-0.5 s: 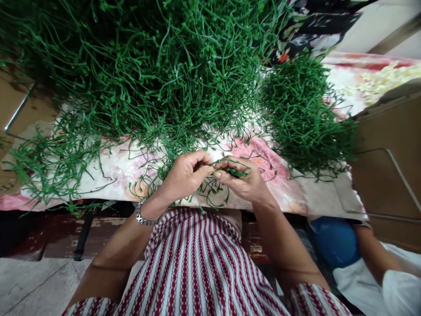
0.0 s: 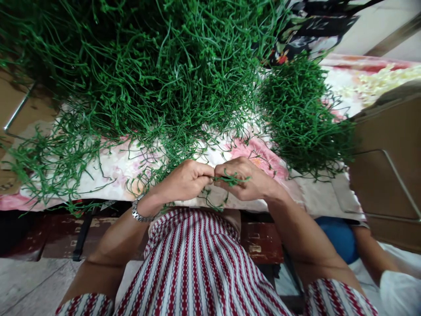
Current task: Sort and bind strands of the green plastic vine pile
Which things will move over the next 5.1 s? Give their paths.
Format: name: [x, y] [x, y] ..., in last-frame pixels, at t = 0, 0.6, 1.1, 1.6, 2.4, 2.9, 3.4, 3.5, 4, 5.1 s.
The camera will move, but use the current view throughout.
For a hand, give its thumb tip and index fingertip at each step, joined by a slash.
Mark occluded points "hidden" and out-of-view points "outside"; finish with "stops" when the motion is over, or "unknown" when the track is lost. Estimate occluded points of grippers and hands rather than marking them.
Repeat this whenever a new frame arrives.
small bundle of green plastic vine strands: [226, 180] [222, 184] [221, 191] [226, 170] [226, 173] [221, 180] [228, 176] [228, 176] [224, 182] [217, 179]
left hand: [208, 180]/[208, 189] [212, 197]/[203, 202] [208, 201]/[206, 204] [209, 168]/[200, 176] [207, 169]/[196, 178] [204, 173]/[199, 180] [211, 185]/[193, 189] [211, 187]/[192, 191] [207, 184]/[198, 192] [207, 172]/[202, 182]
right hand: [218, 181]/[222, 184] [217, 197]/[223, 196] [220, 200]/[218, 202] [215, 174]/[215, 169] [216, 172]/[216, 170] [226, 180]/[220, 179] [218, 181]/[221, 187] [217, 182]/[220, 187] [221, 192]/[219, 197] [214, 178]/[215, 182]

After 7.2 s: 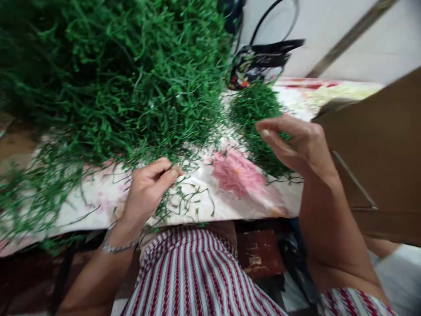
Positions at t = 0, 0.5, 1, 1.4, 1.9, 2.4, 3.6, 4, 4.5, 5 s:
bunch of thin green plastic vine sprigs: [168, 195] [176, 193] [176, 199] [174, 201] [181, 191] [188, 190] [192, 206] [191, 203] [191, 205] [188, 206]
left hand: [177, 171]/[178, 176] [195, 156]/[200, 158] [188, 181]/[194, 177] [181, 176]/[181, 174] [180, 178]/[189, 160] [187, 180]/[198, 174] [193, 196]/[194, 203] [189, 192]/[192, 194] [191, 193]/[194, 199] [190, 193]/[193, 198]
right hand: [262, 134]/[255, 129] [187, 179]/[190, 181] [198, 180]/[197, 182] [200, 178]/[198, 180] [194, 191]/[194, 182] [198, 185]/[196, 181] [200, 199]/[200, 198] [200, 194]/[197, 189] [196, 195]/[197, 193] [198, 197]/[196, 196]

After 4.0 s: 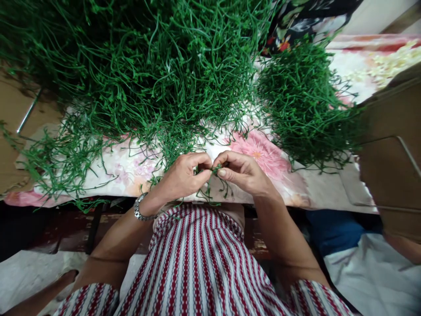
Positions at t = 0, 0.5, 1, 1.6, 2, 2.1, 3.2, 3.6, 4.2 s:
bunch of thin green plastic vine sprigs: [208, 181] [207, 183] [204, 184] [205, 181] [208, 183] [208, 182] [184, 187] [185, 191] [202, 190]
left hand: [206, 170]/[209, 173] [208, 172]/[211, 178] [207, 171]/[210, 176] [212, 172]/[211, 177] [209, 172]/[207, 179] [212, 173]/[208, 179] [203, 163]/[201, 164] [201, 167]/[203, 169] [203, 177]/[202, 186]
right hand: [218, 172]/[215, 168] [214, 174]/[214, 172] [216, 176]/[213, 175] [216, 170]/[214, 170] [216, 173]/[214, 173] [217, 172]/[215, 173] [206, 164]/[204, 166] [207, 169]/[207, 171] [210, 181]/[215, 185]

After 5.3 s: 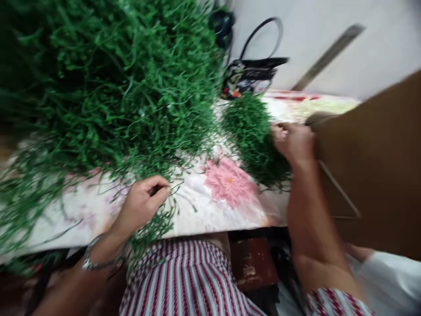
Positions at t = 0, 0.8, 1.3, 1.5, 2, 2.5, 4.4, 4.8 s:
bunch of thin green plastic vine sprigs: [153, 225] [156, 223] [160, 223] [161, 225] [161, 231] [175, 241] [153, 220] [157, 216]
left hand: [168, 189]/[170, 192] [167, 190]/[173, 195] [172, 195]/[173, 196] [173, 197]/[173, 197] [172, 203]/[173, 215] [179, 232]/[180, 247] [161, 178]/[165, 179] [163, 186]/[171, 188]
right hand: [273, 129]/[276, 127] [167, 197]/[171, 198] [176, 197]/[175, 195] [179, 196]/[181, 200] [185, 207]/[186, 208] [191, 243]/[190, 246] [267, 139]/[263, 135] [184, 184]/[179, 169]

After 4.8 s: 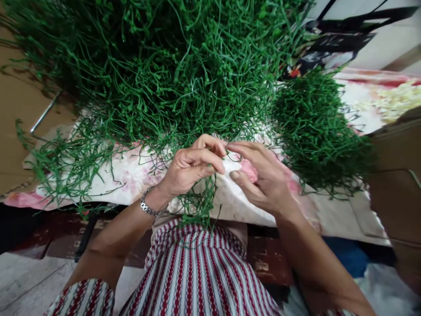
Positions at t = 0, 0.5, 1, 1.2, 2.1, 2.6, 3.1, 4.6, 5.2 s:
bunch of thin green plastic vine sprigs: [199, 197] [201, 195] [208, 181] [198, 175] [201, 171] [212, 179] [209, 184] [211, 194] [205, 198]
left hand: [219, 169]/[223, 173] [220, 147]/[229, 139] [193, 189]/[201, 187] [176, 165]/[183, 166] [204, 187]/[210, 183] [207, 190]/[216, 192] [215, 222]/[226, 214] [210, 202]/[202, 195] [205, 198]/[199, 193]
right hand: [233, 171]/[229, 155] [220, 174]/[221, 175] [255, 164]/[255, 172] [257, 169]/[256, 178] [242, 197]/[238, 199] [229, 196]/[223, 185] [228, 191]/[231, 190] [216, 172]/[202, 171] [211, 199]/[208, 192]

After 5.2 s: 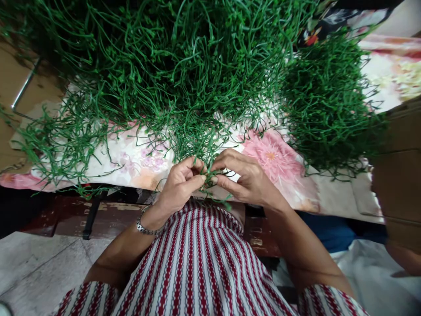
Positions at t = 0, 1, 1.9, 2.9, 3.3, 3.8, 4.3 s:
bunch of thin green plastic vine sprigs: [208, 177] [209, 180] [216, 181] [219, 170] [222, 181] [222, 165] [215, 169]
left hand: [208, 177]/[202, 173] [207, 193]/[197, 200] [211, 197]/[197, 198] [216, 175]/[208, 185] [208, 193]/[203, 205] [215, 167]/[208, 175] [214, 165]/[215, 164]
right hand: [214, 178]/[211, 172] [215, 192]/[216, 198] [223, 191]/[227, 197] [220, 177]/[217, 176] [227, 197]/[234, 208] [261, 173]/[258, 180] [217, 169]/[215, 168]

